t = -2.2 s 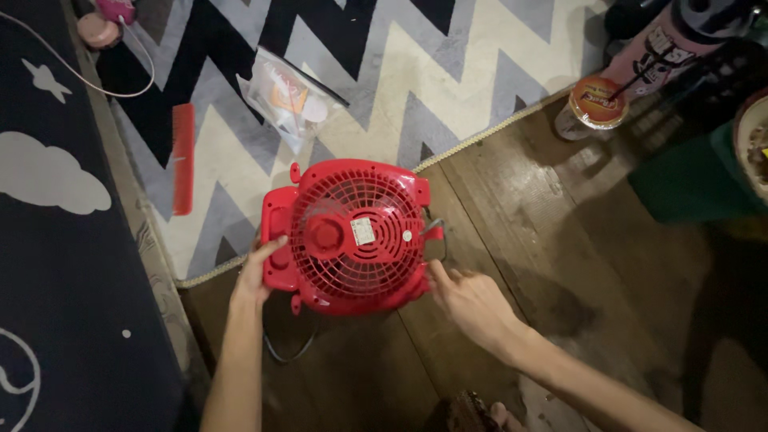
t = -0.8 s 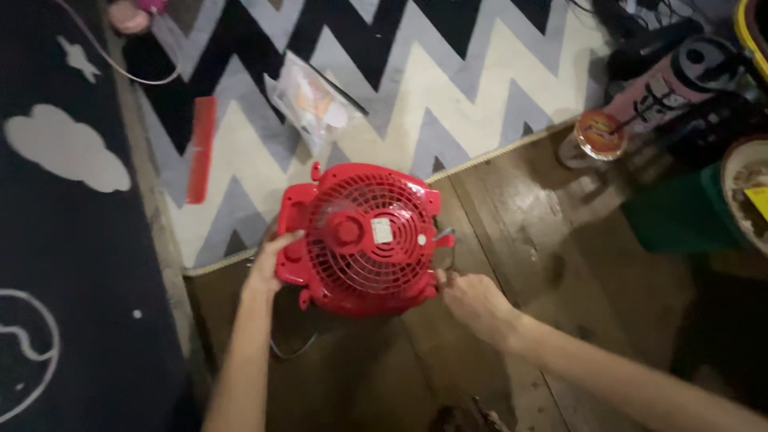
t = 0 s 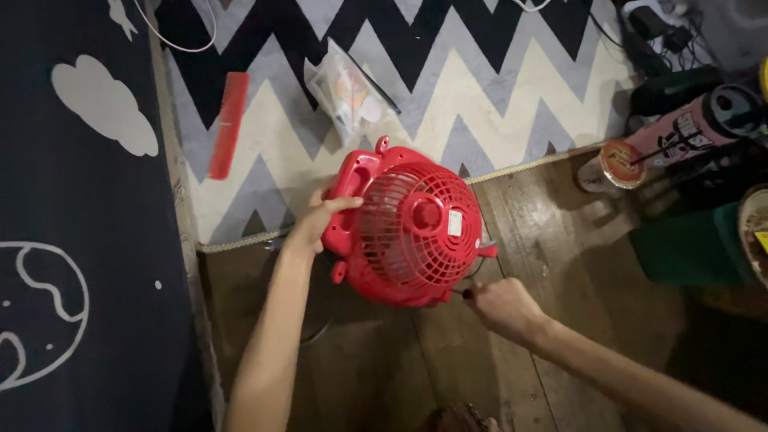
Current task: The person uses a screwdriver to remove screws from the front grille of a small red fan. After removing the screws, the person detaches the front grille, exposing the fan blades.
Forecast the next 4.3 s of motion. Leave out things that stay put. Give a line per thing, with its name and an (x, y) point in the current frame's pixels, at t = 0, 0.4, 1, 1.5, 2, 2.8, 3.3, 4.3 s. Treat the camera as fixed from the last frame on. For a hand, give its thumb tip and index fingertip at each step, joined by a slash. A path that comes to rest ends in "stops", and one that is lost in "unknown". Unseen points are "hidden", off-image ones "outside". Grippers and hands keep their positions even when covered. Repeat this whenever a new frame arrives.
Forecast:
black-handled screwdriver: (467, 294) (476, 296) (476, 297) (474, 302) (470, 300) (479, 307) (466, 302) (475, 302)
left hand: (356, 199)/(342, 183) (363, 203)/(359, 184) (366, 207)/(364, 188) (374, 204)/(368, 174) (364, 203)/(360, 179) (363, 207)/(360, 180) (361, 206)/(356, 179) (357, 205)/(351, 186)
right hand: (473, 302)/(479, 299) (477, 291)/(484, 309) (480, 291)/(496, 312) (484, 312)/(489, 301) (476, 303)/(479, 305) (483, 313)/(475, 315) (473, 315)/(479, 306) (477, 307)/(494, 311)

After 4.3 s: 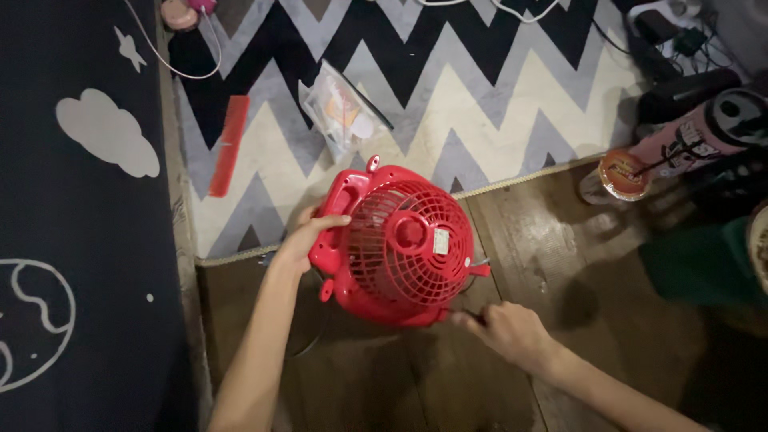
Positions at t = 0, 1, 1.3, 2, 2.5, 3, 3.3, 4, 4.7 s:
small red fan: (395, 245) (394, 245) (394, 244) (382, 247) (379, 249) stops
black-handled screwdriver: (468, 316) (465, 317) (465, 317) (461, 311) (462, 311) (467, 304) (523, 246) (473, 218) (473, 228)
left hand: (345, 220)/(342, 200) (345, 218)/(344, 197) (346, 218)/(345, 196) (328, 223)/(330, 210) (321, 227)/(328, 221) (321, 228)/(327, 221) (321, 228)/(327, 221) (320, 234)/(322, 223) (321, 238)/(323, 219)
right hand: (470, 321)/(488, 325) (479, 336)/(472, 309) (474, 326)/(481, 315) (466, 333)/(463, 299) (476, 331)/(462, 306) (495, 333)/(466, 309) (542, 262)/(529, 226) (477, 219)/(480, 215) (465, 229)/(478, 239)

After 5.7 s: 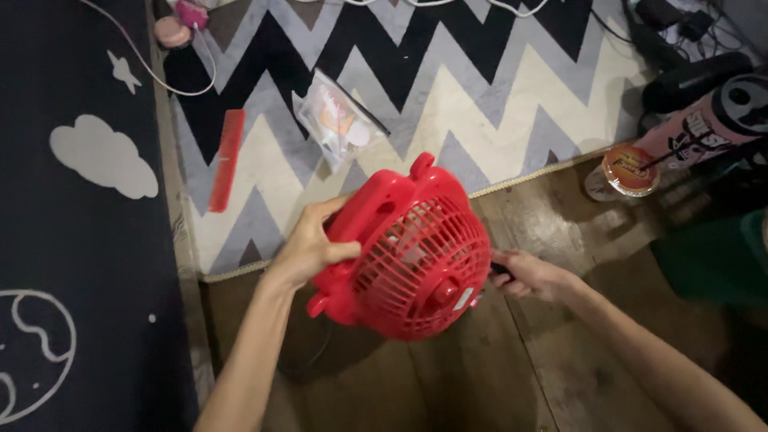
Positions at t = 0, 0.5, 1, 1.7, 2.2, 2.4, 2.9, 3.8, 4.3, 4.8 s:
small red fan: (403, 253) (404, 250) (401, 246) (397, 245) (394, 245) (396, 247) (394, 249) (389, 248) stops
black-handled screwdriver: (497, 268) (498, 258) (489, 248) (484, 243) (483, 247) (487, 246) (489, 250) (490, 248) (489, 244) (484, 243)
left hand: (357, 249)/(371, 196) (358, 245)/(368, 193) (351, 246)/(362, 192) (348, 239)/(357, 189) (345, 240)/(355, 188) (343, 243)/(352, 191) (341, 245)/(349, 195) (334, 244)/(340, 194) (331, 244)/(337, 194) (325, 244)/(332, 195)
right hand: (487, 256)/(483, 268) (496, 248)/(487, 264) (492, 265)/(496, 250) (491, 257)/(491, 240) (486, 256)/(486, 246) (485, 249)/(491, 247) (484, 248)/(489, 244) (497, 250)/(502, 241) (495, 251)/(503, 242) (498, 240)/(501, 245)

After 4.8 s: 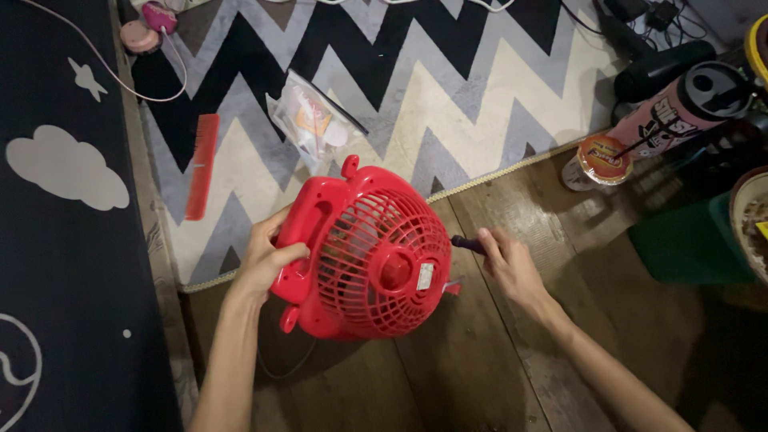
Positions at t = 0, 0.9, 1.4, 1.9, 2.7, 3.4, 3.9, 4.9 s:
small red fan: (365, 252) (367, 253) (361, 254) (353, 256) (320, 267) (331, 260) (336, 264) (340, 262)
black-handled screwdriver: (466, 244) (465, 243) (461, 240) (509, 249) (495, 251) (502, 253) stops
left hand: (305, 251)/(311, 201) (309, 250)/(314, 200) (304, 249)/(310, 203) (294, 249)/(293, 209) (241, 261)/(253, 248) (238, 278)/(257, 255) (240, 280)/(260, 259) (257, 270)/(269, 252)
right hand: (479, 241)/(483, 245) (476, 236)/(477, 238) (470, 231)/(473, 230) (520, 255)/(523, 246) (491, 260)/(492, 251) (444, 288)/(415, 285) (451, 293)/(419, 282) (512, 268)/(523, 255)

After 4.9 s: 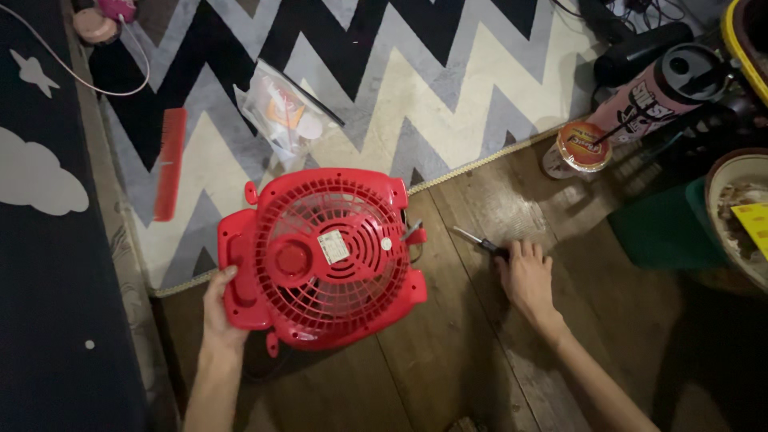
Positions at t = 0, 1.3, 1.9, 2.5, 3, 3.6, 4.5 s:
black-handled screwdriver: (486, 244) (452, 277) (445, 274) (443, 260) stops
left hand: (234, 271)/(247, 251) (239, 285)/(254, 260) (239, 290)/(253, 259) (242, 297)/(258, 261) (246, 297)/(256, 261) (248, 298)/(262, 262) (251, 296)/(265, 264)
right hand: (497, 260)/(508, 246) (457, 286)/(455, 268) (445, 282)/(450, 266) (455, 275)/(450, 257) (449, 252)/(455, 233) (447, 263)/(449, 240) (442, 256)/(442, 229)

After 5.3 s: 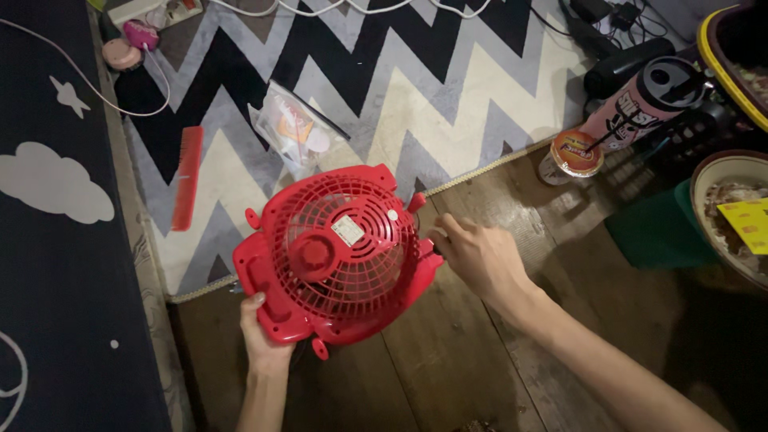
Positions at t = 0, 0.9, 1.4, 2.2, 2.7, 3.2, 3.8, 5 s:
small red fan: (335, 254) (333, 253) (338, 254) (392, 253) (404, 263) (407, 272) (407, 270) (377, 253)
black-handled screwdriver: (437, 246) (485, 248) (483, 251) (498, 277) (498, 277) hidden hidden hidden
left hand: (261, 297)/(275, 267) (257, 293)/(267, 262) (276, 303)/(271, 263) (386, 353)/(421, 303) (403, 369)/(428, 325) (411, 383)/(437, 346) (406, 380)/(424, 349) (329, 309)/(309, 255)
right hand: (430, 236)/(447, 229) (482, 251)/(488, 233) (468, 251)/(477, 231) (441, 235)/(419, 231) (446, 235)/(420, 240) (494, 227)/(458, 242) (501, 242)/(469, 240) (485, 259)/(503, 236)

